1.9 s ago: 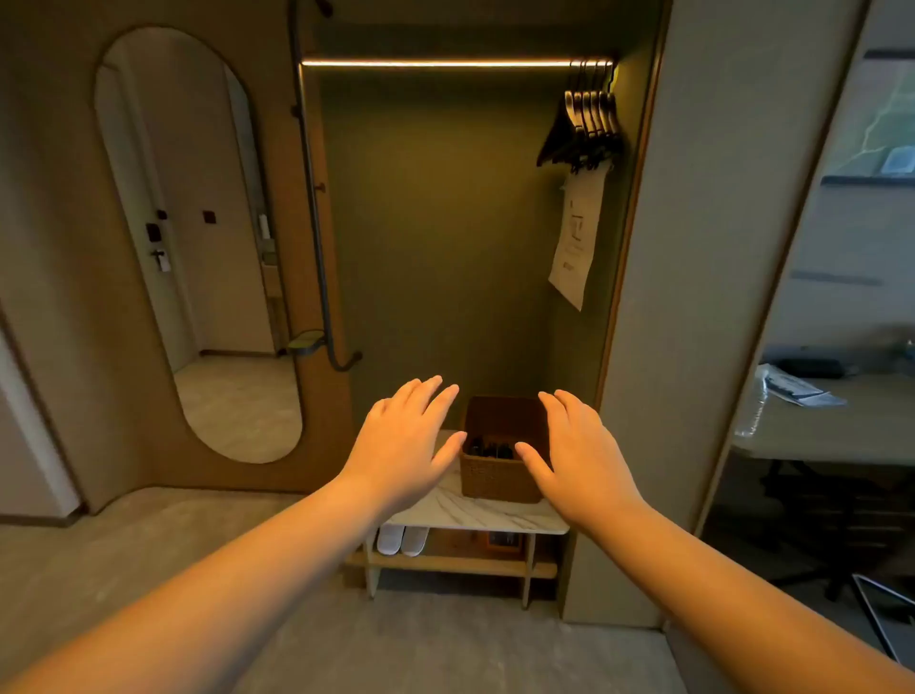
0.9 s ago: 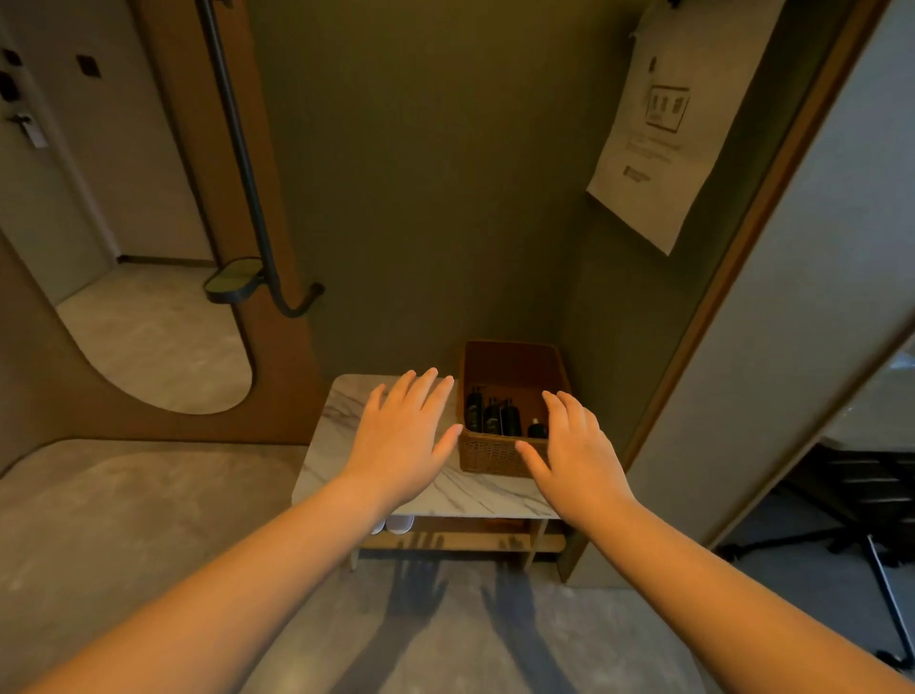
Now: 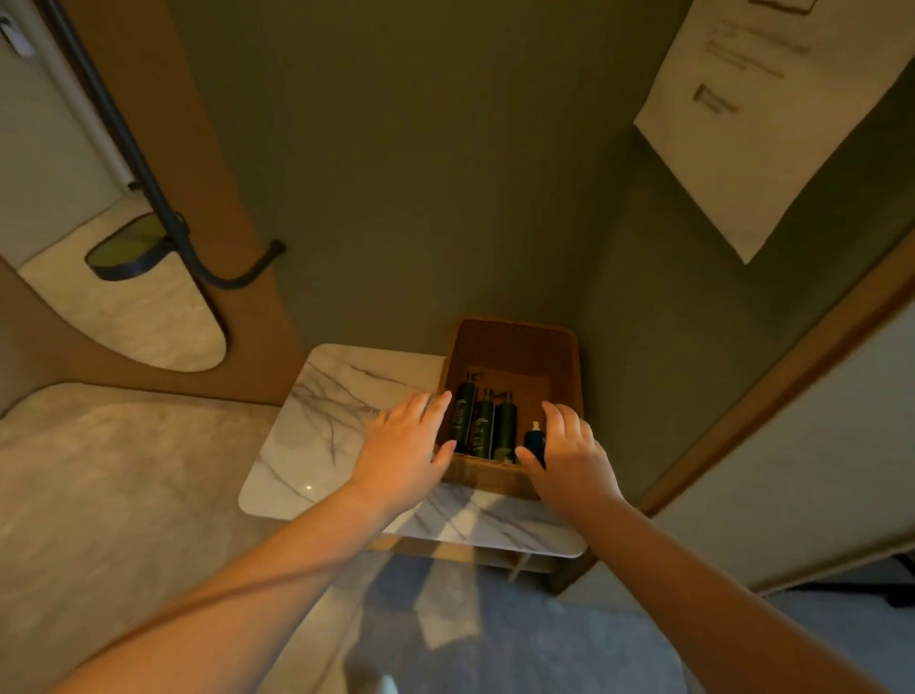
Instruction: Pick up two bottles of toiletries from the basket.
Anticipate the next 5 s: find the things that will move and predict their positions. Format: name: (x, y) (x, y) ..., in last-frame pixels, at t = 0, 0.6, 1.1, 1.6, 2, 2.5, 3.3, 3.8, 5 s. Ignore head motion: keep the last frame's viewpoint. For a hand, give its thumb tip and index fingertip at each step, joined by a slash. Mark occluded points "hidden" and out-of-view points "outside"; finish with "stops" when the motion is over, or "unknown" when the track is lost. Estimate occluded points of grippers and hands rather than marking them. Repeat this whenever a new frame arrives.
dark green shampoo pump bottle: (463, 412) (463, 412) (463, 412) (463, 412) (463, 412) (463, 412) (466, 420) (463, 427) (481, 341)
dark green conditioner pump bottle: (483, 426) (483, 426) (483, 426) (483, 426) (483, 426) (483, 426) (489, 427) (487, 433) (511, 348)
left hand: (456, 432)/(449, 384) (446, 377)/(445, 346) (455, 392)/(453, 367) (472, 398)/(466, 381) (476, 417)/(467, 398) (474, 425)/(461, 402) (475, 435)/(452, 414) (473, 443)/(450, 420) (488, 362)/(477, 324)
right hand: (516, 441)/(546, 394) (478, 383)/(501, 358) (483, 404)/(501, 383) (486, 426)/(496, 407) (482, 433)/(488, 412) (480, 431)/(490, 403) (480, 428)/(500, 416) (476, 431)/(492, 426) (504, 349)/(512, 332)

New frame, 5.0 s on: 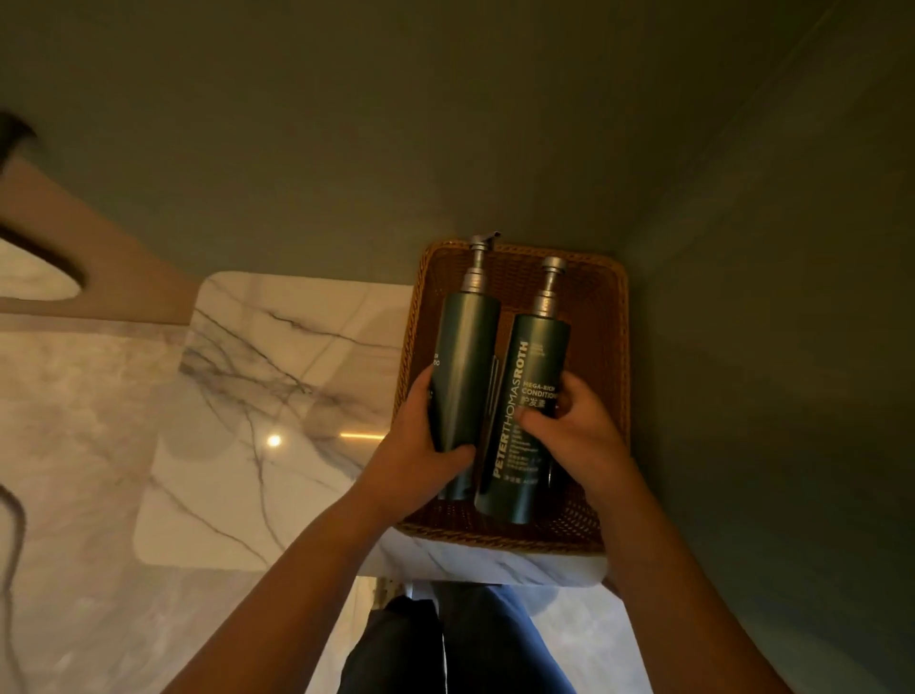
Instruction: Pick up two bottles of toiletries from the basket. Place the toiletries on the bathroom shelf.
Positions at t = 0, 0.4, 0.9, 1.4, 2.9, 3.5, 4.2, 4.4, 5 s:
dark green shampoo pump bottle: (462, 386) (431, 400) (267, 608) outside hidden hidden hidden hidden hidden
dark green conditioner pump bottle: (525, 412) (510, 442) outside hidden hidden hidden hidden hidden hidden
left hand: (477, 449)/(453, 361) (450, 501)/(414, 383) outside unknown
right hand: (510, 413)/(527, 368) (499, 439)/(510, 395) outside/(416, 663) unknown

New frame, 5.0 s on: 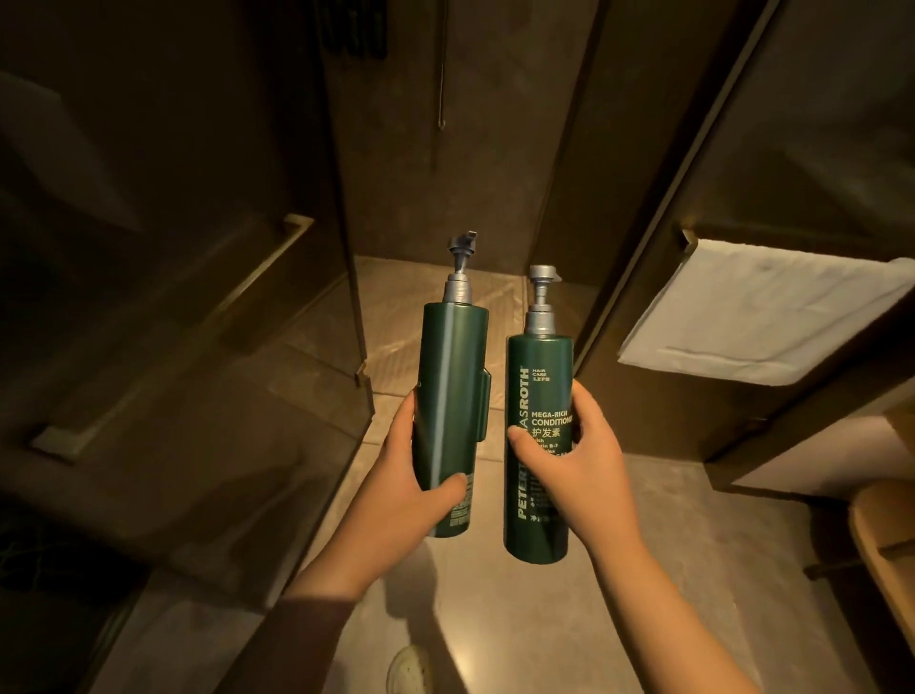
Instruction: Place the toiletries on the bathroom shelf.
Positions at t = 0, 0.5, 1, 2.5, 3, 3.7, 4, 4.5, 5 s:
dark green shampoo pump bottle: (450, 411) (507, 249) (521, 186) (403, 58) (344, 42) outside outside outside outside
dark green conditioner pump bottle: (539, 441) (567, 287) (578, 205) (429, 66) (373, 45) outside outside outside outside
left hand: (472, 477)/(430, 377) (517, 306)/(485, 243) (532, 225)/(494, 183) (416, 80)/(386, 55) (368, 56)/(326, 32) (291, 14)/outside outside outside outside
right hand: (507, 434)/(542, 380) (542, 291)/(568, 250) (559, 211)/(572, 176) (420, 63)/(419, 41) (370, 33)/(363, 12) outside outside outside outside

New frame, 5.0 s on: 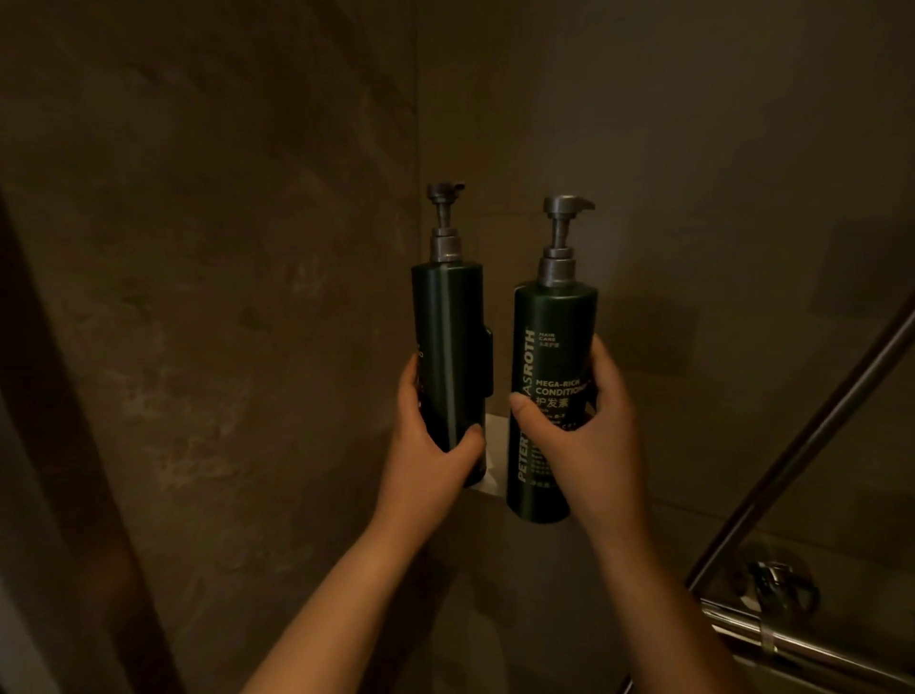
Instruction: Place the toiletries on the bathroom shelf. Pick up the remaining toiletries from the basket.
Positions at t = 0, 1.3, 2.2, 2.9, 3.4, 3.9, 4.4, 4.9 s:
dark green shampoo pump bottle: (450, 368) (458, 362) (420, 341) (421, 350) (421, 350) (421, 350) hidden hidden
dark green conditioner pump bottle: (549, 395) (531, 368) (474, 346) (473, 356) (473, 356) (473, 356) hidden hidden
left hand: (486, 426)/(424, 345) (472, 453)/(447, 379) (439, 420)/(420, 366) (446, 431)/(428, 378) (381, 521)/(368, 472) outside unknown
right hand: (508, 402)/(565, 319) (520, 437)/(551, 379) (465, 398)/(492, 348) (469, 402)/(494, 350) (407, 502)/(403, 463) outside unknown

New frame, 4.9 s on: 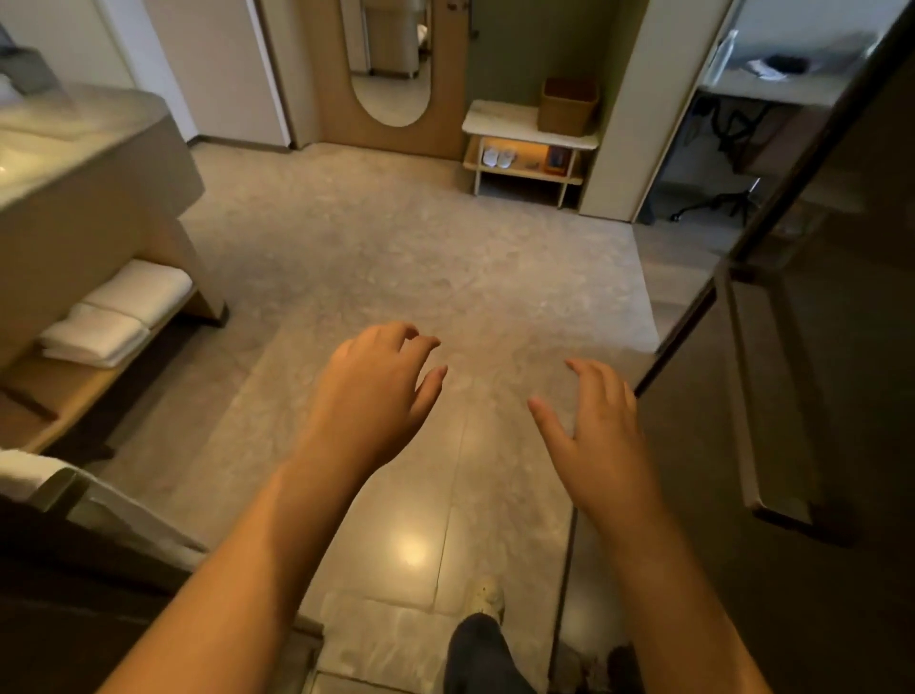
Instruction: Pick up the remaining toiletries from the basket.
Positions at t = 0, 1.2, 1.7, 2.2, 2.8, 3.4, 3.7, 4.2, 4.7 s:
left hand: (441, 362)/(435, 335) (509, 141)/(505, 126) (510, 105)/(509, 97) (532, 66)/(532, 59) (515, 52)/(516, 48) (524, 42)/(526, 37) (548, 36)/(549, 31) (568, 31)/(569, 25) (554, 22)/(553, 19)
right hand: (532, 396)/(562, 355) (561, 164)/(572, 149) (546, 124)/(554, 112) (563, 69)/(569, 67) (541, 60)/(549, 53) (546, 49)/(554, 45) (569, 40)/(576, 36) (585, 36)/(591, 30) (572, 28)/(577, 24)

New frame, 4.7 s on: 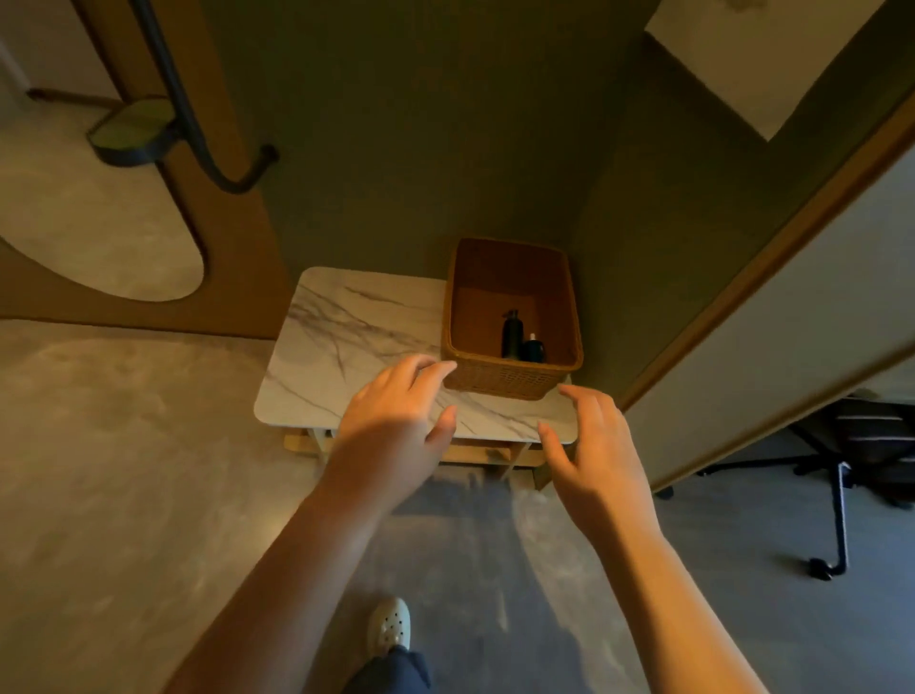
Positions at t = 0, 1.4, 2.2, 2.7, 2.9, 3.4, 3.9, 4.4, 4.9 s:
dark green pump bottle: (512, 338) (512, 338) (512, 338) (512, 338) (512, 338) (508, 334) (505, 340) (505, 317) (491, 246)
small blue bottle with white pump: (532, 351) (532, 351) (532, 351) (532, 351) (532, 351) (522, 352) (521, 355) (531, 327) (531, 253)
left hand: (451, 408)/(449, 364) (521, 259)/(514, 241) (514, 328)/(512, 311) (518, 349)/(514, 329) (521, 354)/(514, 327) (511, 355)/(501, 329) (509, 358)/(495, 336) (512, 336)/(496, 314) (501, 268)/(484, 236)
right hand: (538, 418)/(557, 376) (546, 280)/(557, 260) (527, 334)/(537, 322) (530, 351)/(537, 335) (530, 353)/(539, 337) (515, 354)/(529, 339) (512, 355)/(528, 342) (523, 327)/(536, 312) (520, 259)/(535, 229)

